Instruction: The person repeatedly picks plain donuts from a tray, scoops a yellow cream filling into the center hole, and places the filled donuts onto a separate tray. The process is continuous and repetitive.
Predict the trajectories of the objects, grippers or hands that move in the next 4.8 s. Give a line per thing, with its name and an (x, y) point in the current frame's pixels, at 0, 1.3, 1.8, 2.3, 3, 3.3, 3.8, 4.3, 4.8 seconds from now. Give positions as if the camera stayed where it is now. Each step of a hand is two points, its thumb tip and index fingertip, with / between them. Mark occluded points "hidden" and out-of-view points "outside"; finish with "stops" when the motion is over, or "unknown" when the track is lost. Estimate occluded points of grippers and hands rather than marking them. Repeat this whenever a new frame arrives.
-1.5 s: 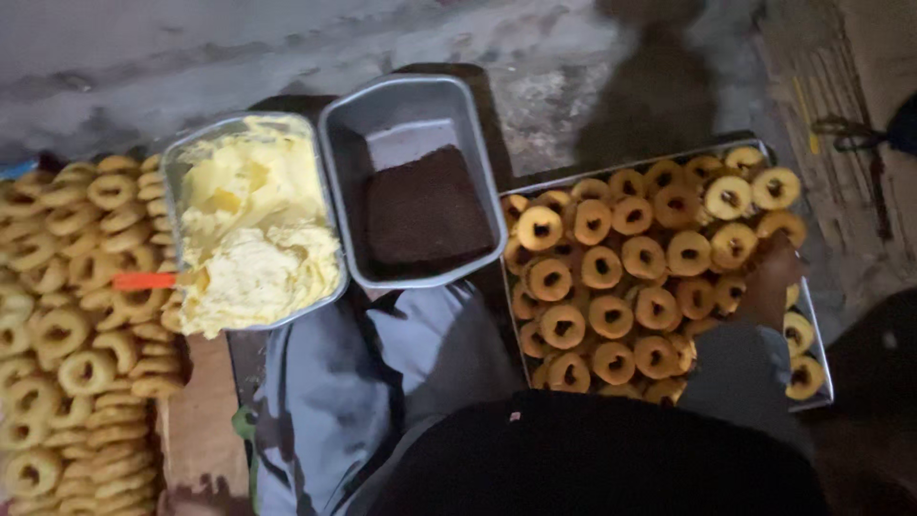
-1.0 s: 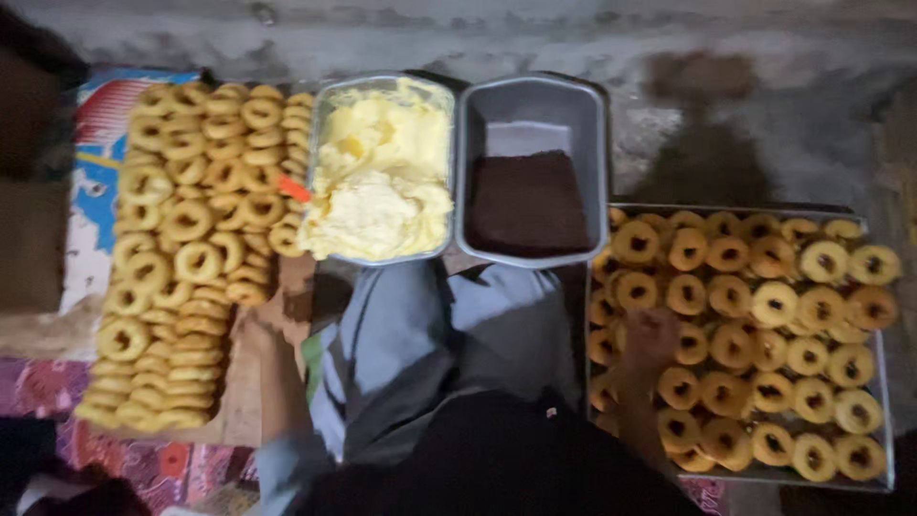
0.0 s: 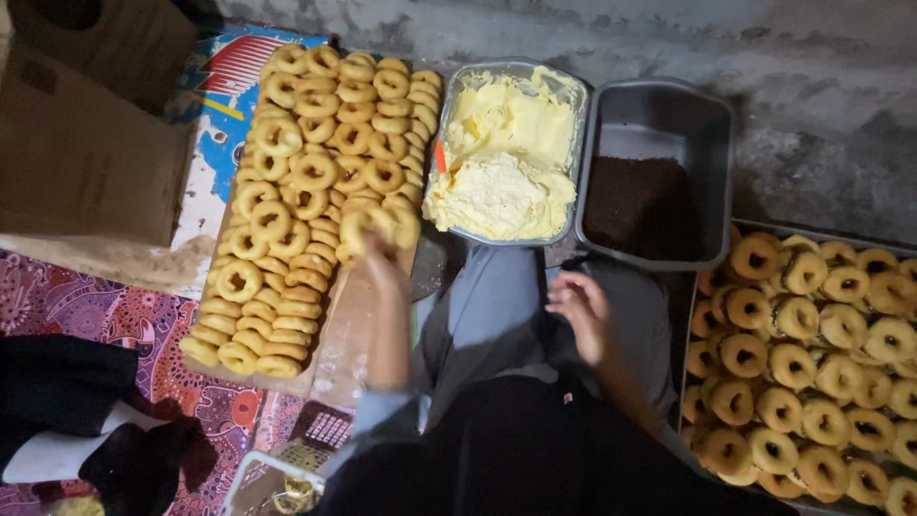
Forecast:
pale ring donut: (365, 229) (443, 308) (460, 281) (448, 264) (443, 262) (451, 258) (501, 255) (613, 222) (621, 209)
golden ring donut: (397, 224) (580, 321) (493, 207) (479, 202) (449, 243) (460, 242) (551, 236) (662, 235) (685, 239)
left hand: (377, 229)/(376, 218) (413, 310)/(434, 297) (431, 276)/(451, 265) (422, 265)/(439, 254) (428, 262)/(441, 247) (444, 262)/(452, 248) (484, 265)/(496, 249) (608, 225)/(604, 230) (608, 210)/(612, 212)
right hand: (566, 295)/(562, 278) (595, 340)/(596, 311) (491, 237)/(485, 220) (479, 228)/(471, 215) (467, 259)/(460, 244) (471, 263)/(465, 249) (544, 263)/(545, 246) (660, 234)/(660, 223) (702, 246)/(699, 234)

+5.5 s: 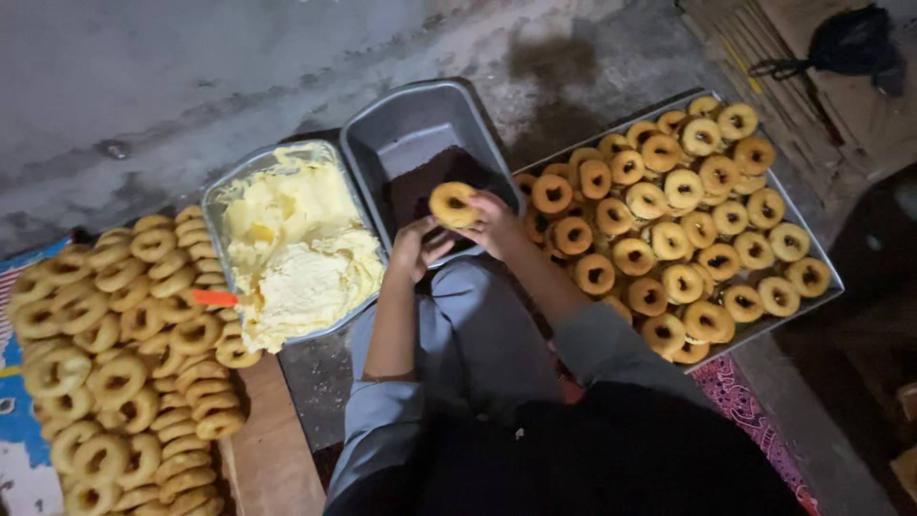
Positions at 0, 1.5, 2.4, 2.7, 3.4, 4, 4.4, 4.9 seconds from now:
golden ring donut: hidden (203, 400) (293, 371) (298, 367) (291, 357) (293, 345) stops
golden ring donut: hidden hidden (343, 343) (301, 372) (274, 334) (278, 289) (269, 336) (278, 321)
left hand: (429, 221)/(440, 215) (207, 407)/(168, 416) (294, 371)/(286, 360) (276, 378)/(297, 350) (262, 364)/(280, 339) (265, 360)/(283, 334) (267, 359)/(281, 331) (267, 356)/(282, 325)

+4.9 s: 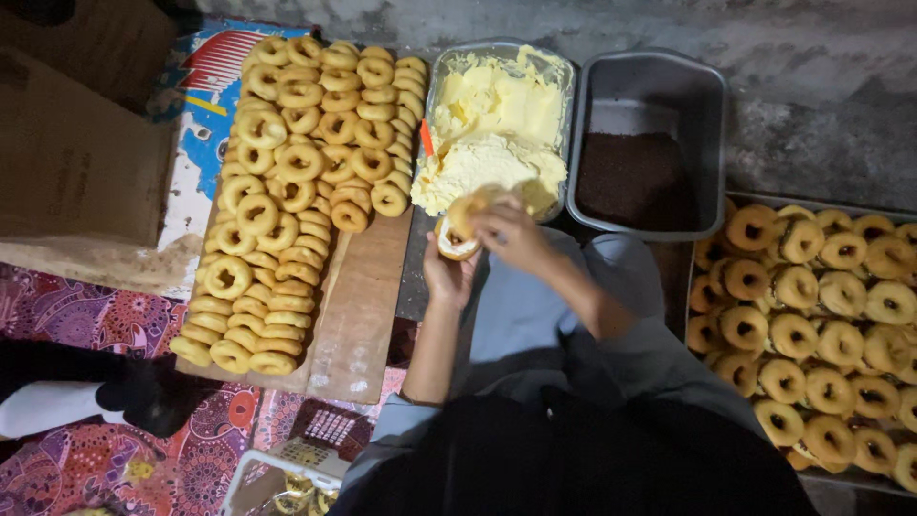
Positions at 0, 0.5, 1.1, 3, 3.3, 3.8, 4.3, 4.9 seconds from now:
golden ring donut: (456, 239) (507, 232) (623, 188) (892, 388) outside hidden hidden hidden
golden ring donut: (470, 215) (559, 202) (661, 204) (906, 384) outside (889, 415) hidden hidden
golden ring donut: (350, 216) (350, 216) (350, 216) (350, 216) (350, 216) (350, 216) (350, 216) (360, 242)
left hand: (428, 236)/(454, 219) (483, 228)/(505, 219) (627, 197)/(615, 195) (618, 195)/(622, 194) (601, 192)/(609, 191) (517, 228)/(533, 222) (357, 235)/(350, 234) (361, 236)/(352, 234)
right hand: (477, 231)/(471, 223) (560, 220)/(561, 207) (671, 205)/(669, 199) (910, 396)/(911, 392) outside (894, 402)/(883, 394) (916, 393)/outside (728, 292)/(736, 282)

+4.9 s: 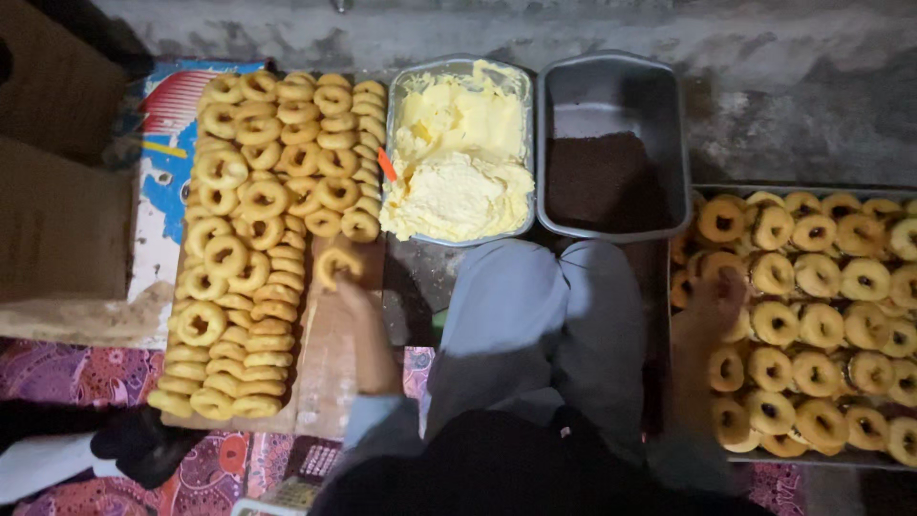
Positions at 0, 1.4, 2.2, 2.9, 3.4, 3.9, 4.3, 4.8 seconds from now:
golden ring donut: (340, 267) (427, 254) (425, 256) (431, 251) (432, 254) (491, 225) (589, 197) (587, 188)
golden ring donut: (341, 259) (464, 194) (425, 240) (456, 212) (456, 207) (600, 168) (642, 195) (635, 181)
left hand: (340, 261)/(331, 259) (401, 256)/(417, 242) (393, 250)/(417, 231) (399, 252)/(420, 233) (401, 258)/(419, 238) (466, 226)/(482, 212) (588, 205)/(586, 196) (570, 188)/(585, 184)
right hand: (709, 281)/(715, 270) (459, 214)/(448, 199) (441, 252)/(428, 235) (456, 237)/(448, 223) (454, 223)/(446, 210) (596, 185)/(597, 170) (659, 200)/(655, 193) (635, 203)/(640, 186)

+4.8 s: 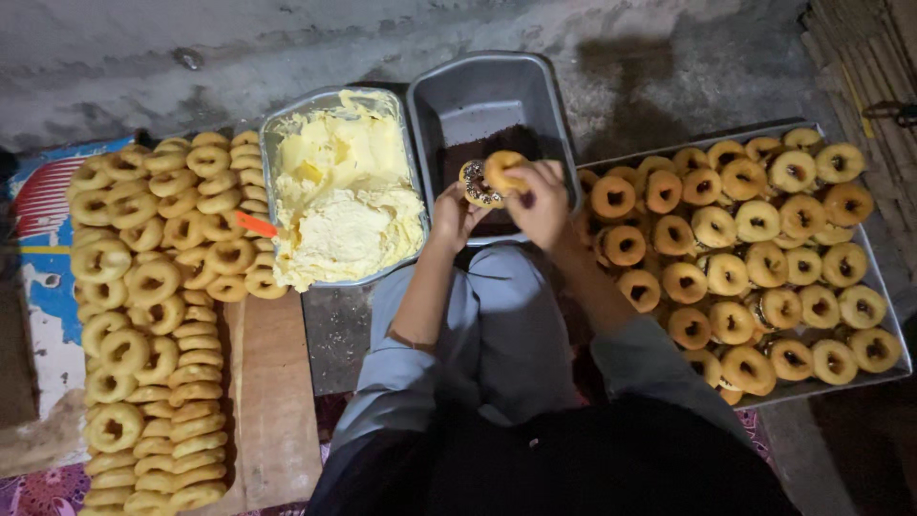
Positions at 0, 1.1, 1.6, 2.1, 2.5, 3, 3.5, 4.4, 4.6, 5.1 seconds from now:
golden ring donut: (480, 182) (832, 368) hidden hidden hidden hidden hidden hidden hidden hidden
golden ring donut: (506, 171) (835, 361) hidden hidden hidden hidden hidden hidden hidden hidden
golden ring donut: (226, 287) (226, 287) (226, 287) (226, 280) (312, 326) (319, 314) (322, 292) (331, 297) (337, 300) (328, 294)
pale ring donut: hidden hidden hidden hidden (326, 317) (332, 220) (331, 224) (341, 257) (331, 284) (336, 265)
left hand: (463, 187)/(477, 179) (342, 301)/(362, 289) (275, 380)/(278, 374) (265, 271)/(231, 268) (307, 319)/(301, 319) (297, 314)/(320, 299) (303, 296)/(321, 276) (311, 299)/(332, 278) (326, 301)/(336, 278) (321, 305)/(329, 280)
right hand: (512, 191)/(511, 174) (856, 363)/(847, 349) (797, 328)/(788, 320) (678, 252)/(690, 241) (357, 340)/(334, 339) (338, 246)/(327, 232) (334, 248)/(324, 244) (341, 277)/(330, 264) (339, 288)/(333, 270) (350, 290)/(328, 275)

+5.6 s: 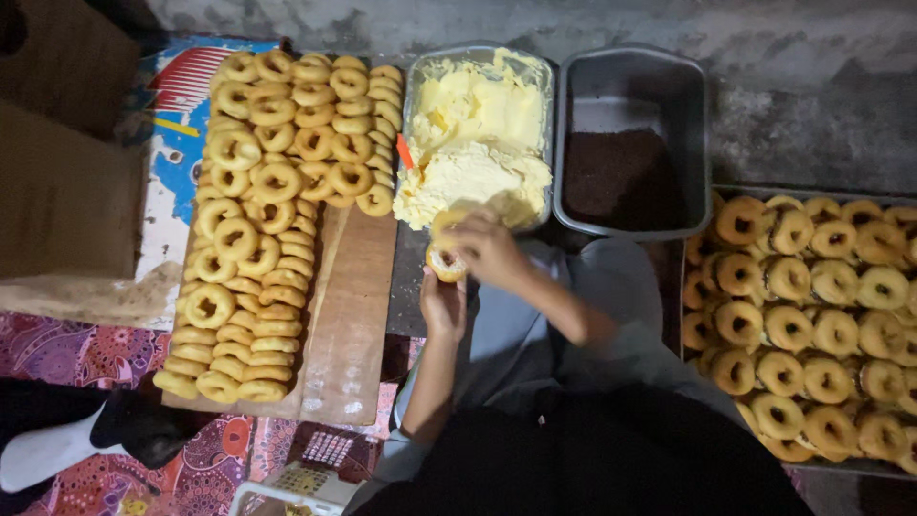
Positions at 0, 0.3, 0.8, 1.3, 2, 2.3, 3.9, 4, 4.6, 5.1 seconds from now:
golden ring donut: (447, 259) (514, 251) (609, 209) (619, 194) outside hidden hidden hidden hidden hidden
pale ring donut: (453, 229) (572, 193) (669, 185) (650, 178) outside outside hidden hidden hidden hidden
pale ring donut: hidden hidden hidden hidden hidden hidden (332, 357) (394, 317) (448, 267) (444, 253)
golden ring donut: hidden hidden hidden hidden hidden hidden (340, 348) (405, 309) (462, 238) (457, 212)
left hand: (428, 269)/(443, 252) (492, 256)/(506, 241) (606, 212)/(608, 199) (605, 199)/(621, 194) (454, 261)/(451, 248) (388, 304)/(382, 294) (324, 345)/(318, 357) (387, 313)/(390, 304) (420, 261)/(441, 252) (413, 250)/(440, 239)
right hand: (465, 252)/(453, 239) (573, 206)/(574, 189) (673, 200)/(679, 186) (647, 205)/(657, 181) outside outside (564, 250)/(564, 237) (509, 277)/(506, 260) (467, 263)/(462, 243) (462, 237)/(452, 224)

